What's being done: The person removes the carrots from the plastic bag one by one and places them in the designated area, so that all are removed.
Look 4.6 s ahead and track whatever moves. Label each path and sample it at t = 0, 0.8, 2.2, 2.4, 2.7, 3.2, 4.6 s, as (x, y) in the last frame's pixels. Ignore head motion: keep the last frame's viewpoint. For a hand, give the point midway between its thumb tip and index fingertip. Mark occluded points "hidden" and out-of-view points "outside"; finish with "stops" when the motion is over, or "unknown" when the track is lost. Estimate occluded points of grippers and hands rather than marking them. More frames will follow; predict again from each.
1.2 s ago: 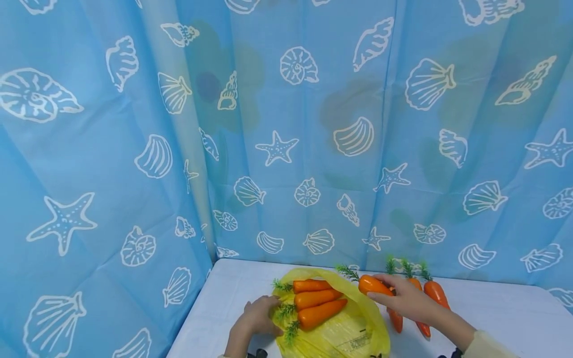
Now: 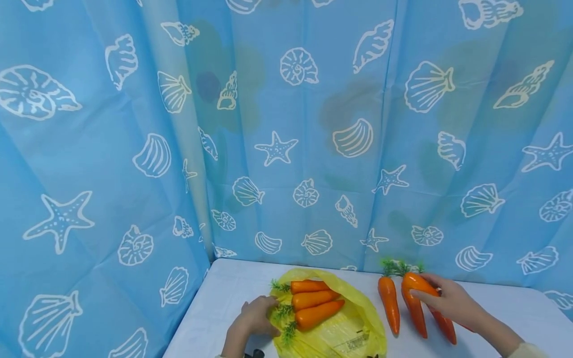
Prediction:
orange toy carrot: (424, 289) (445, 283) (466, 292) (466, 291) (465, 298) (462, 302) (458, 307)
right hand: (412, 280) (432, 274) (454, 283) (454, 285) (455, 292) (453, 299) (456, 305)

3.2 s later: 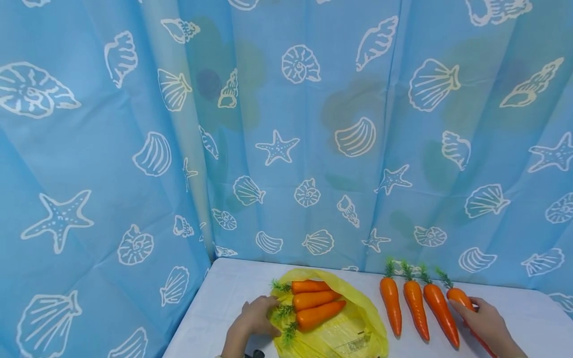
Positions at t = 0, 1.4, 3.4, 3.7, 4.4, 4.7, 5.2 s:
orange toy carrot: (466, 306) (462, 311) (466, 319) stops

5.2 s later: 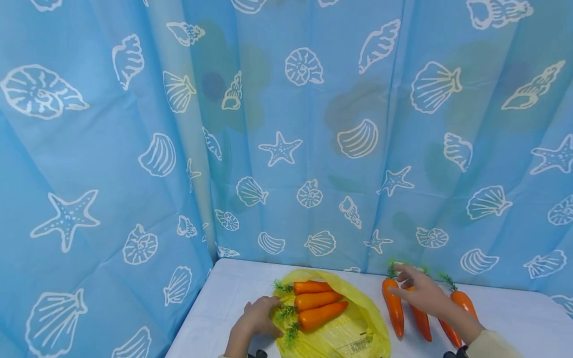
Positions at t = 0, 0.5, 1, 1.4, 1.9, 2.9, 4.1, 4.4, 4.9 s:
orange toy carrot: (321, 315) (321, 315) (321, 315) (321, 315) (321, 315) (316, 324) (322, 330) (328, 324) (338, 317)
right hand: (388, 275) (369, 278) (351, 284) (337, 289) (324, 296) (310, 318) (307, 318) (311, 309) (320, 300)

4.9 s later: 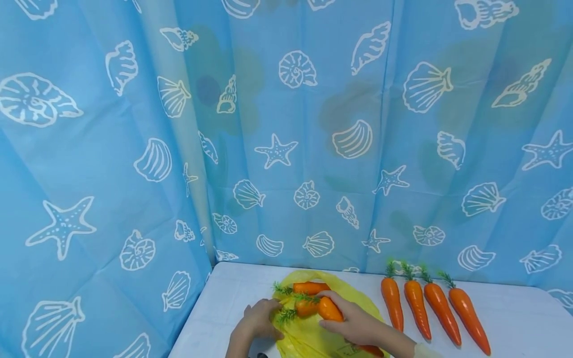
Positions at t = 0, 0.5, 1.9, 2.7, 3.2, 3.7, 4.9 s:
orange toy carrot: (338, 317) (343, 314) (396, 315) (419, 324) (419, 329) (415, 332) (414, 334)
right hand: (319, 301) (329, 299) (385, 297) (415, 317) (418, 327) (413, 330) (406, 301)

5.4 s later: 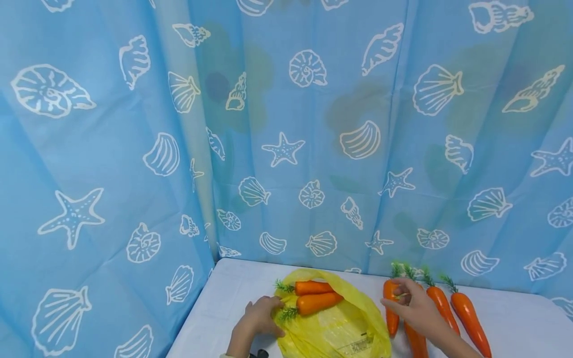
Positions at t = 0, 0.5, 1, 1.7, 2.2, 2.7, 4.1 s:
right hand: (384, 284) (364, 285) (349, 288) (328, 291) (319, 289) (312, 291) (309, 308)

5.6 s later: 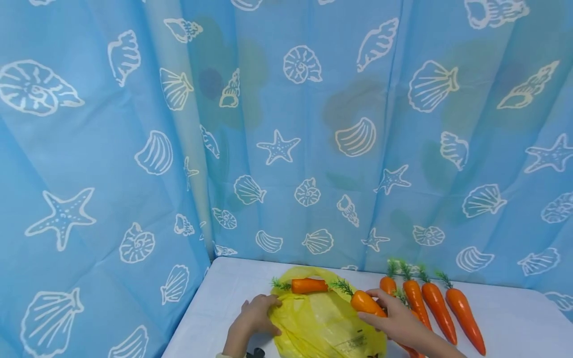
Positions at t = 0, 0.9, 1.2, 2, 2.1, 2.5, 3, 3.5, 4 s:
orange toy carrot: (372, 309) (413, 310) (420, 313) (446, 329) (446, 331) (446, 339) (447, 340) stops
right hand: (361, 297) (400, 294) (409, 299) (439, 320) unknown

